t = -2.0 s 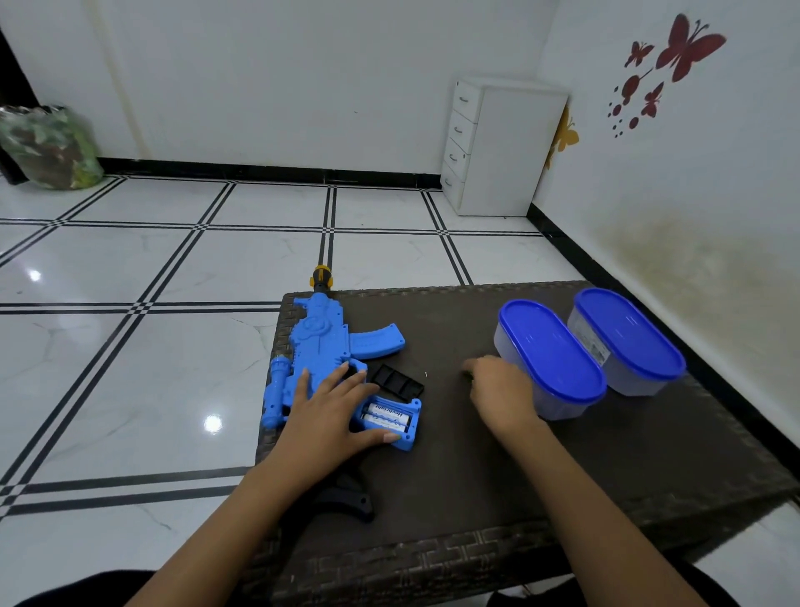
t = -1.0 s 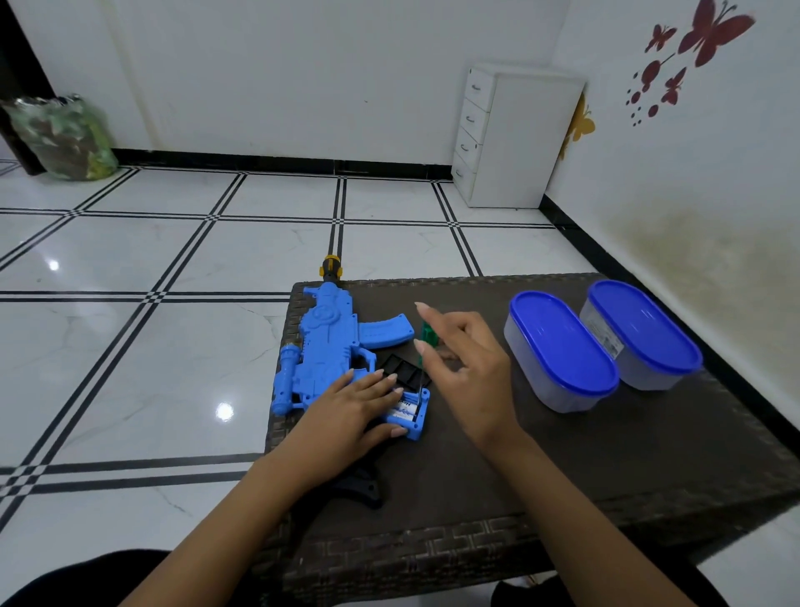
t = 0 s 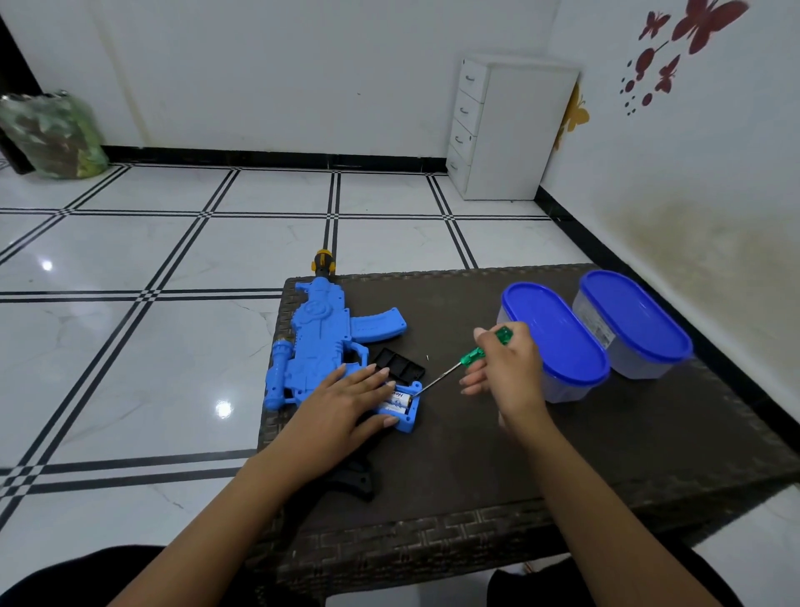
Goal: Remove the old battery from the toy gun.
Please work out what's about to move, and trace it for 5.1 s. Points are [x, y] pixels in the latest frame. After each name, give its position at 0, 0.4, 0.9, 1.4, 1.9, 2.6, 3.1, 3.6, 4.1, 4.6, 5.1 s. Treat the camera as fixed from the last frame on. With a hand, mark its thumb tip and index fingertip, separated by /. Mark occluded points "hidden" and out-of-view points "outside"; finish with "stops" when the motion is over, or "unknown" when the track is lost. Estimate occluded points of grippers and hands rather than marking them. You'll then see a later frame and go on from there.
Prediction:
green-handled screwdriver: [468, 359] [470, 356] [446, 350] [417, 387] [490, 332] [464, 344] [425, 355] [433, 359] [428, 353] [449, 357] [428, 386]
white AA battery: [398, 398] [401, 390] [399, 394] [388, 393] [459, 347] [443, 347] stops
left hand: [397, 419]/[401, 373] [406, 397]/[401, 377] [400, 391]/[398, 374] [390, 405]/[392, 367] [393, 408]/[391, 367] [392, 417]/[393, 365] [402, 422]/[399, 373] [394, 414]/[399, 383] [395, 416]/[392, 395] [397, 418]/[396, 379] [379, 419]/[375, 356]
right hand: [481, 327]/[485, 334] [487, 328]/[488, 336] [418, 345]/[426, 347] [398, 386]/[405, 371] [467, 340]/[474, 343] [468, 295]/[458, 336] [400, 340]/[431, 368] [430, 317]/[433, 358] [403, 338]/[432, 372] [445, 312]/[447, 358] [400, 411]/[402, 400]

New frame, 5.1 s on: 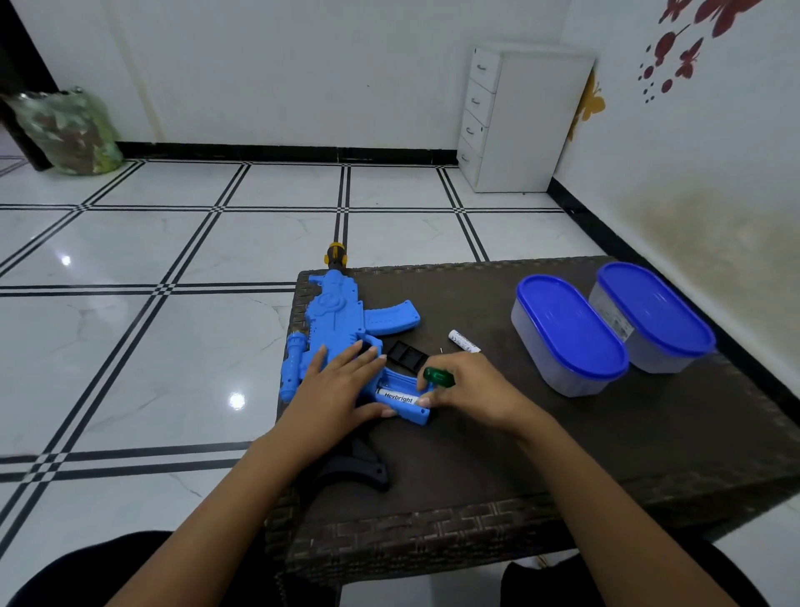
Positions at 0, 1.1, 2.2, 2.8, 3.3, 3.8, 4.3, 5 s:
blue toy gun: [334, 343] [337, 351] [364, 329] [341, 354] [346, 353] stops
green-handled screwdriver: [442, 378] [482, 344] [459, 378] [420, 394] [439, 396] [427, 390] [406, 391] [406, 388]
white AA battery: [399, 397] [459, 349] stops
left hand: [395, 411]/[389, 348] [386, 397]/[319, 316] [386, 362]/[328, 276] [363, 376]/[306, 326] [365, 368]/[334, 319] [374, 375]/[341, 324] [375, 376]/[346, 326] [380, 376]/[348, 326]
right hand: [415, 403]/[416, 392] [468, 346]/[477, 349] [472, 366]/[459, 373] [414, 394]/[410, 378] [442, 396]/[433, 392] [426, 393]/[419, 381] [401, 387]/[396, 378] [411, 387]/[401, 389]

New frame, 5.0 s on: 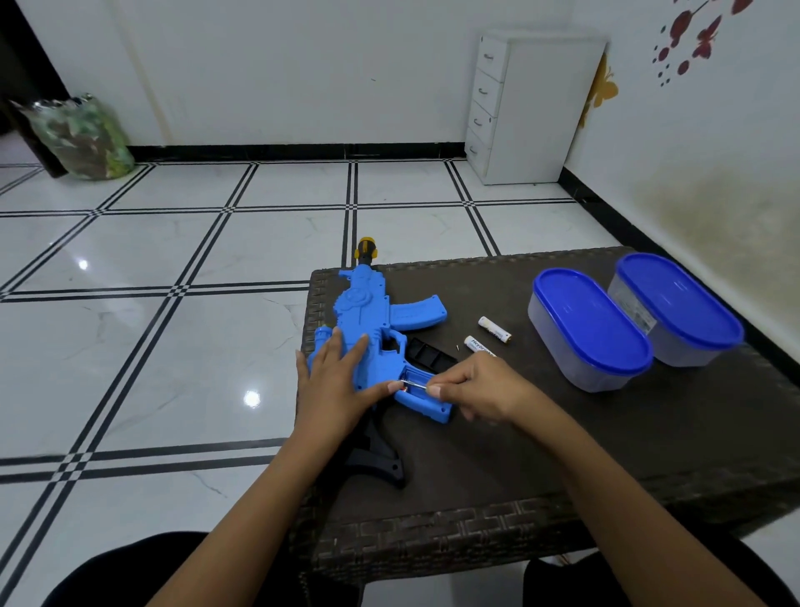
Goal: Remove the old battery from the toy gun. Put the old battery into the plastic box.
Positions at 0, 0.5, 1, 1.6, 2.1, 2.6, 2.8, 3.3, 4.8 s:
green-handled screwdriver: [424, 387] [424, 389] [434, 387] [428, 352] [402, 329] [401, 314] [443, 298] [420, 370] [485, 388]
red AA battery: hidden hidden [427, 398] [427, 398] [427, 398] [427, 398] [427, 398] [406, 389] [499, 353]
left hand: [397, 375]/[364, 325] [409, 383]/[367, 325] [408, 384]/[366, 327] [418, 382]/[367, 329] [417, 380]/[368, 329] [424, 383]/[369, 329] [424, 391]/[369, 328] [418, 399]/[368, 328] [461, 402]/[415, 326]
right hand: [429, 386]/[419, 388] [426, 390]/[416, 378] [436, 382]/[427, 381] [422, 339]/[422, 342] [381, 314]/[401, 324] [380, 295]/[395, 306] [430, 295]/[432, 304] [395, 384]/[419, 384] [478, 388]/[479, 369]

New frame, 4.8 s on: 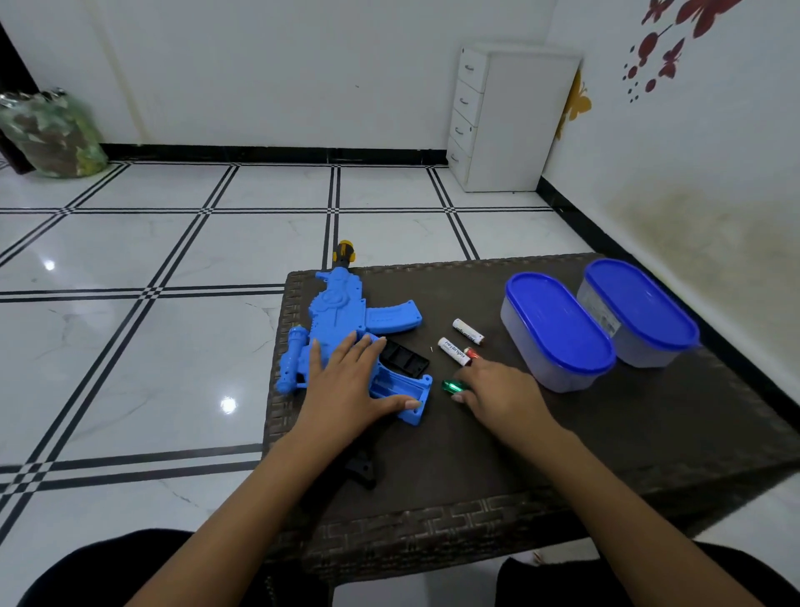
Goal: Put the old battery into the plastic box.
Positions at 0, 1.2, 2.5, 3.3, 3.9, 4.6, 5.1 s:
green-handled screwdriver: [458, 389] [480, 402] stops
white AA battery: [454, 352] [454, 352] [454, 352] [454, 352] [460, 342] [483, 336] hidden
red AA battery: [471, 354] [502, 363] stops
clear plastic box with label: [626, 333] [683, 404] [689, 375] [664, 368] stops
blue oval lid: [641, 303] [696, 363] [730, 392] [743, 402] stops
left hand: [431, 402]/[388, 327] [690, 427]/[645, 362] [708, 426]/[642, 356] [462, 405]/[438, 351] [455, 407]/[434, 354] [458, 406]/[437, 354] [467, 411]/[446, 356]
right hand: [450, 389]/[451, 370] [677, 429]/[672, 401] [767, 418]/[785, 415] [449, 346]/[457, 327] [466, 340]/[468, 333] [483, 333]/[483, 323] [652, 357]/[652, 358]

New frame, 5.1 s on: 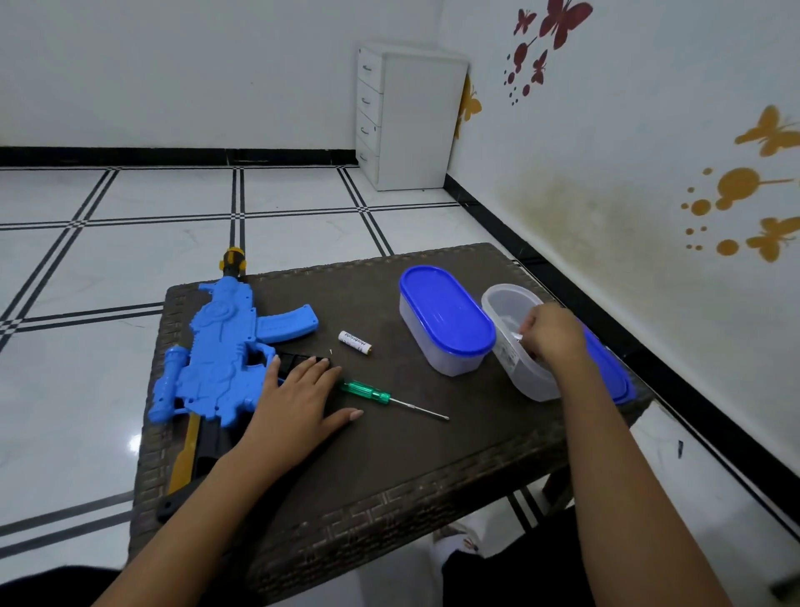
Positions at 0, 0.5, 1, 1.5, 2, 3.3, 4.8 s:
white AA battery: [355, 342] [355, 342] [399, 302] [525, 347] [557, 356] hidden hidden
clear plastic box with label: [519, 343] [519, 343] [519, 343] [519, 343] [549, 342] [545, 358] [558, 362]
blue oval lid: [605, 369] [605, 369] [605, 369] [605, 369] [589, 353] [545, 323] [550, 322]
left hand: [359, 408]/[345, 357] [362, 409]/[344, 359] [397, 410]/[368, 350] [541, 409]/[508, 359] [563, 390]/[521, 333] [557, 386]/[516, 333] [499, 391]/[485, 386]
right hand: [529, 332]/[530, 333] [374, 324]/[372, 313] [403, 306]/[402, 293] [526, 338]/[533, 328] [594, 369]/[611, 362] [512, 341]/[528, 305] [516, 351]/[556, 315]

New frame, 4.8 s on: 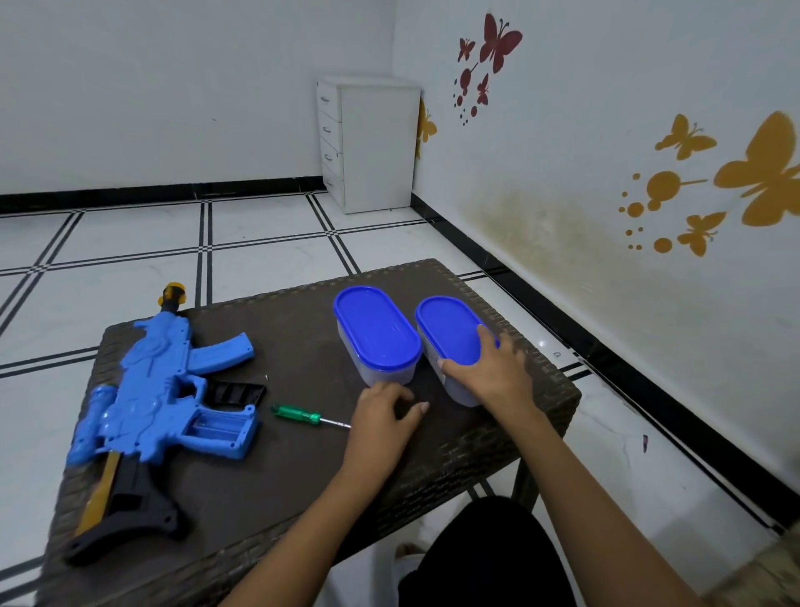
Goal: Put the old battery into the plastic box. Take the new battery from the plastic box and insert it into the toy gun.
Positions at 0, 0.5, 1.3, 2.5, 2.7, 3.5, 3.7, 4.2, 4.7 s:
clear plastic box with label: [450, 369] [428, 317] stops
blue oval lid: [454, 332] [433, 286] [442, 294] stops
clear plastic box: [375, 357] [377, 357] [379, 356] [382, 339] [379, 348] [384, 337] stops
blue oval lid: [376, 327] [378, 327] [383, 322] [402, 305] [392, 308] [485, 375] stops
pair of copper-tipped batteries: hidden hidden hidden [394, 359] [394, 359] [394, 359] [394, 359] [385, 349] [376, 340]
left hand: [425, 402]/[413, 398] [405, 376]/[361, 332] [404, 377]/[357, 317] [401, 380]/[359, 320] [404, 378]/[363, 316] [401, 377]/[355, 318] [396, 378]/[353, 318] [393, 380]/[354, 316] [381, 395]/[361, 322]
right hand: [441, 362]/[481, 323] [424, 311]/[459, 280] [377, 273]/[371, 271] [394, 262]/[384, 278] [407, 251]/[397, 265] [462, 413]/[447, 393] [435, 353]/[425, 336] [379, 348]/[384, 341] [380, 336]/[385, 330]

